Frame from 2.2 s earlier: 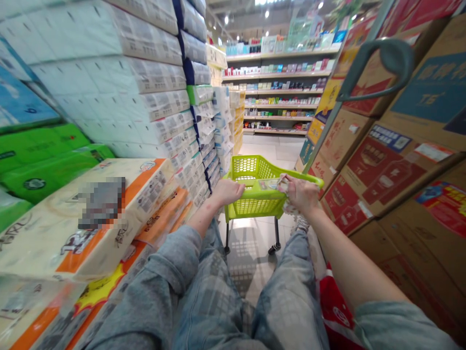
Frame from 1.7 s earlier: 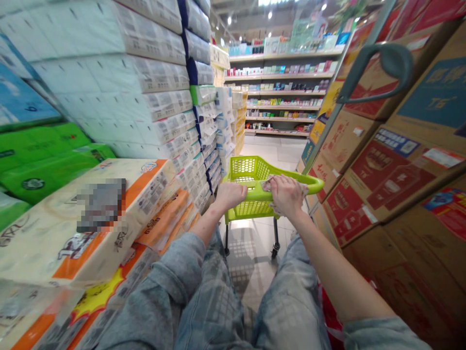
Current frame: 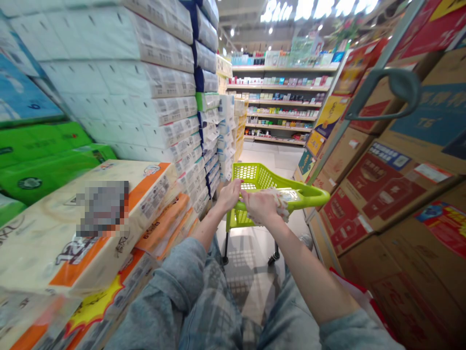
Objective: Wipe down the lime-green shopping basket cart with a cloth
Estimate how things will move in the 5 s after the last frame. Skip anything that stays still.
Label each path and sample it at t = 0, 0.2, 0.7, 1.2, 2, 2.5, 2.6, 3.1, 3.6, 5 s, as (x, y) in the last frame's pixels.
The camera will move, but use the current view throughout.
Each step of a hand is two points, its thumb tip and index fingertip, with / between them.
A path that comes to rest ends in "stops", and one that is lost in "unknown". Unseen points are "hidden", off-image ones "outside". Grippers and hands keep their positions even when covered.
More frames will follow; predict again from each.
patterned gray-white cloth: (275, 207) (269, 211) (274, 208) (267, 212) (249, 212) (272, 218) (271, 220) (274, 223) (267, 217) (298, 203)
left hand: (238, 181)/(245, 183) (237, 178)/(245, 180) (235, 178)/(248, 178) (269, 194)/(267, 186) (247, 200)/(253, 201) (268, 217)/(270, 206) (267, 218)/(272, 210) (272, 220)/(274, 213) (267, 206)/(269, 212) (306, 195)/(301, 191)
right hand: (242, 191)/(249, 200) (242, 191)/(249, 198) (246, 191)/(250, 201) (274, 175)/(265, 169) (284, 179)/(276, 188) (298, 178)/(288, 188) (301, 180)/(290, 189) (302, 181)/(291, 190) (297, 184)/(294, 190) (316, 189)/(311, 186)

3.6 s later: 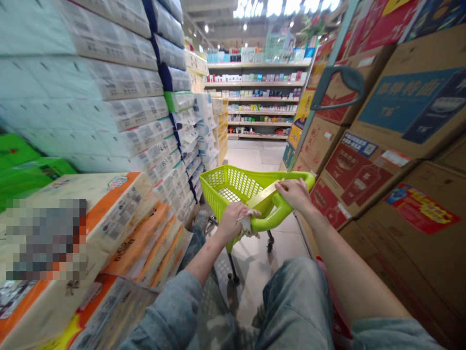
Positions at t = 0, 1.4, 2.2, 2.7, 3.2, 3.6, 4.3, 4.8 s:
lime-green shopping cart: (244, 201) (252, 199) (254, 192) (253, 192) (251, 201) stops
patterned gray-white cloth: (248, 221) (280, 201) (286, 189) (290, 183) (270, 207) (280, 225) (246, 211) (241, 232)
left hand: (246, 210)/(250, 215) (287, 192)/(281, 188) unknown
right hand: (276, 183)/(274, 189) (295, 186)/(290, 183) (299, 181)/(296, 166) (295, 181)/(295, 169) (295, 182)/(293, 175) (295, 182)/(293, 176) (294, 182)/(291, 180) (293, 182)/(288, 178)

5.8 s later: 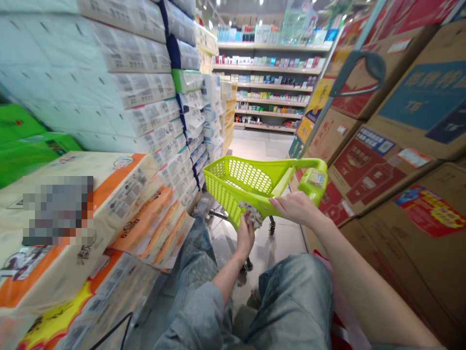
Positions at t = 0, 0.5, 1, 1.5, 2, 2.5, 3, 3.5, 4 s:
lime-green shopping cart: (255, 190) (251, 192) (253, 193) (254, 193) (254, 195) (256, 194) (259, 195) (260, 195) (263, 197)
patterned gray-white cloth: (251, 214) (259, 214) (260, 216) (256, 219) (273, 210) (246, 190) (269, 205) (251, 202) (250, 205)
left hand: (252, 222)/(250, 213) (256, 224)/(256, 209) (257, 226)/(258, 211) (256, 227)/(255, 213) (272, 226)/(277, 207) (248, 198)/(254, 192) (266, 203)/(266, 202) (252, 201)/(253, 200) (249, 203)/(251, 201)
right hand: (271, 200)/(281, 208) (279, 197)/(289, 205) (279, 197)/(289, 205) (278, 197)/(288, 206) (280, 186)/(283, 202) (278, 189)/(284, 202) (301, 188)/(300, 199) (282, 193)/(289, 198) (281, 198)/(288, 204)

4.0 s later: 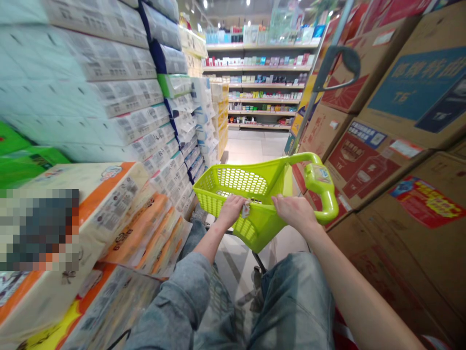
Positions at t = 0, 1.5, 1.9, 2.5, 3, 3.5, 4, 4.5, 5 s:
patterned gray-white cloth: (245, 207) (236, 203) (237, 207) (255, 204) (243, 205) (269, 208) (231, 202) (254, 210) (263, 228)
left hand: (244, 205)/(246, 203) (93, 209)/(71, 203) (139, 202)/(126, 190) (234, 212)/(237, 200) (240, 209)/(241, 203) (270, 214)/(271, 216) (228, 207)/(231, 206) (253, 216)/(254, 215) (261, 237)/(264, 229)
right hand: (275, 198)/(282, 204) (243, 204)/(247, 201) (243, 207)/(247, 205) (262, 204)/(258, 197) (252, 208)/(246, 197) (275, 197)/(289, 204) (269, 202)/(277, 207) (274, 203)/(282, 210) (275, 203)/(283, 210)

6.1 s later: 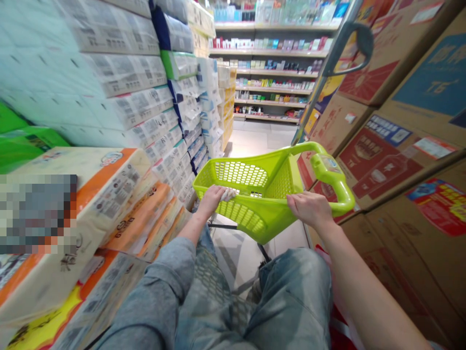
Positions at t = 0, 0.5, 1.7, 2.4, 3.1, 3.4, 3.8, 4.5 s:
patterned gray-white cloth: (227, 193) (231, 195) hidden (258, 201) (220, 199) (245, 199) (241, 203) (234, 210)
right hand: (289, 196)/(294, 205) (269, 197)/(279, 201) (267, 202)/(279, 204) (269, 204)/(282, 206) (272, 203)/(286, 207) (274, 202)/(287, 206) (273, 198)/(285, 204) (256, 201)/(269, 207)

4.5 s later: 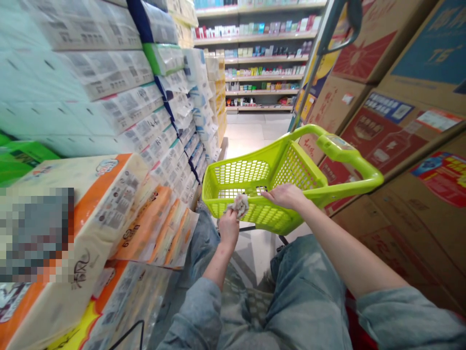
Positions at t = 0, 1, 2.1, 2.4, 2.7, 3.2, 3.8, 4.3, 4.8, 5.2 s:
lime-green shopping cart: (275, 183) (277, 184) (277, 183) (278, 183) (279, 180) (280, 177) (286, 184) (292, 185) stops
patterned gray-white cloth: (240, 205) (231, 214) (213, 202) (214, 203) (219, 203) (235, 213) (216, 219) (229, 231) (231, 234) (231, 235)
left hand: (234, 218)/(237, 211) (227, 212)/(228, 210) (214, 204)/(217, 197) (213, 203)/(217, 199) (217, 204)/(221, 200) (236, 213)/(237, 209) (215, 226)/(215, 214) (237, 229)/(229, 220) (238, 239)/(236, 233) (237, 239)/(234, 229)
right hand: (262, 194)/(275, 199) (261, 194)/(273, 199) (263, 194)/(273, 199) (262, 195)/(273, 199) (266, 192)/(278, 195) (247, 199)/(260, 204) (248, 209)/(261, 213) (253, 211)/(265, 216) stops

